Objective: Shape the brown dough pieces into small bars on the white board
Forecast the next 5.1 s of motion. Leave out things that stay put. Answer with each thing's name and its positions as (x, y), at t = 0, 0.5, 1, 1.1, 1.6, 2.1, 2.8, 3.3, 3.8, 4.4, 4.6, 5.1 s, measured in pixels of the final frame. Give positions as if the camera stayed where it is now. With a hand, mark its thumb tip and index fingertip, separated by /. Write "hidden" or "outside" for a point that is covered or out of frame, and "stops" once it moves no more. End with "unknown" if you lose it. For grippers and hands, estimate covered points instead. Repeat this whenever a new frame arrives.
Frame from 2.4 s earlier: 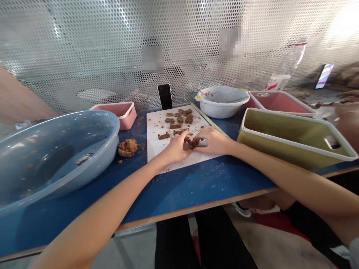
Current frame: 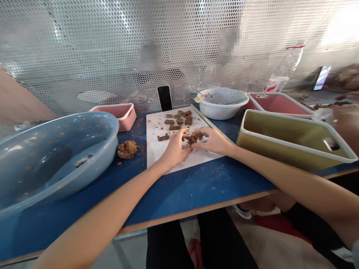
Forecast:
left hand: (192, 146)/(190, 130) (192, 146)/(190, 129) (193, 144)/(189, 128) (193, 144)/(189, 128) (191, 143)/(189, 127) (191, 145)/(189, 128) (183, 145)/(186, 130) stops
right hand: (191, 146)/(190, 138) (190, 146)/(189, 136) (189, 144)/(190, 134) (189, 144)/(191, 134) (189, 142)/(191, 135) (191, 142)/(192, 136) (194, 140)/(195, 134) (194, 148)/(193, 142) (194, 148)/(193, 139) (196, 146)/(195, 144) stops

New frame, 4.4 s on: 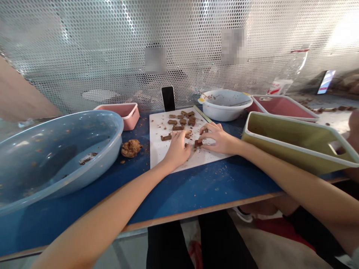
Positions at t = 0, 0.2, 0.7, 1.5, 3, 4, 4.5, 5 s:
left hand: (187, 144)/(192, 134) (187, 144)/(192, 134) (186, 145)/(192, 134) (186, 145)/(192, 134) (194, 140)/(196, 138) (197, 144)/(198, 138) (197, 145)/(197, 134) (198, 145)/(197, 133)
right hand: (199, 147)/(199, 144) (199, 146)/(199, 144) (199, 146)/(199, 144) (200, 146)/(200, 144) (198, 143)/(198, 139) (198, 143)/(198, 138) (201, 138)/(198, 137) (199, 144)/(199, 141)

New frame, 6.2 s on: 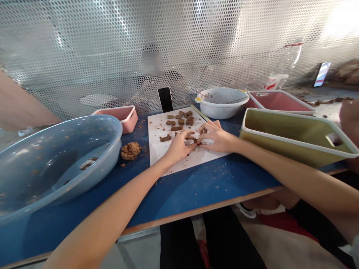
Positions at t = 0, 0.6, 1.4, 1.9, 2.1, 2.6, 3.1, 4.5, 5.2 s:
left hand: (196, 144)/(196, 133) (196, 144)/(196, 134) (187, 139)/(192, 137) (187, 143)/(193, 147) (186, 142)/(192, 146) stops
right hand: (199, 145)/(198, 144) (199, 142)/(199, 143) (200, 134)/(204, 136) (201, 132)/(209, 136) (202, 132)/(207, 133) (210, 136)/(207, 141) (203, 139)/(204, 144) stops

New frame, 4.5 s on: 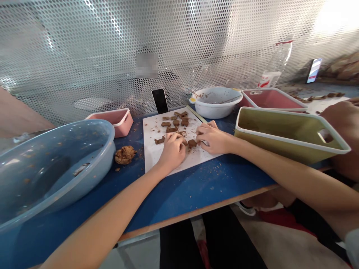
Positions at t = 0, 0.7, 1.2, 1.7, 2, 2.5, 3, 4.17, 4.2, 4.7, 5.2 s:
right hand: (199, 142)/(200, 146) (198, 142)/(199, 145) (198, 142)/(200, 145) (198, 143)/(199, 146) (198, 142)/(199, 146) (206, 142)/(199, 150) (205, 143)/(197, 150) (204, 144)/(197, 150) (204, 144)/(197, 150) (205, 142)/(198, 149) (202, 141)/(192, 144)

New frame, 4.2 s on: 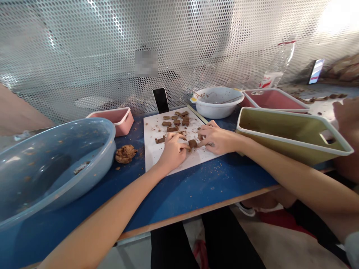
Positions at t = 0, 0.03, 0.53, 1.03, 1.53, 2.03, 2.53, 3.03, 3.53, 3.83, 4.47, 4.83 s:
left hand: (182, 146)/(192, 150) (182, 146)/(192, 150) (180, 146)/(190, 150) (180, 145)/(190, 143) (180, 145)/(188, 142) (193, 148)/(190, 133) (190, 148)/(190, 134) (180, 146)/(185, 134) (179, 146)/(186, 135) (179, 145)/(187, 143) stops
right hand: (205, 144)/(197, 150) (205, 144)/(197, 150) (206, 142)/(198, 149) (203, 141)/(193, 144) (203, 143)/(191, 144) (203, 143)/(192, 144) (203, 143)/(194, 146) (202, 143)/(192, 145) (200, 139)/(195, 141) (200, 139)/(196, 139) (201, 142)/(196, 144) (201, 143)/(198, 146)

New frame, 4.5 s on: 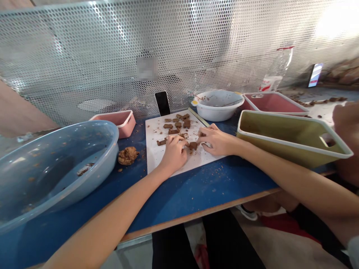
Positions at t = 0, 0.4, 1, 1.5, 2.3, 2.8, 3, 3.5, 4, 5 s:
right hand: (202, 144)/(198, 146) (202, 145)/(199, 148) (202, 145)/(199, 149) (203, 146)/(199, 149) (202, 146)/(199, 149) (202, 145)/(198, 147) (202, 145)/(198, 147) (202, 145)/(198, 146) (202, 146)/(198, 147) (192, 150)/(194, 144)

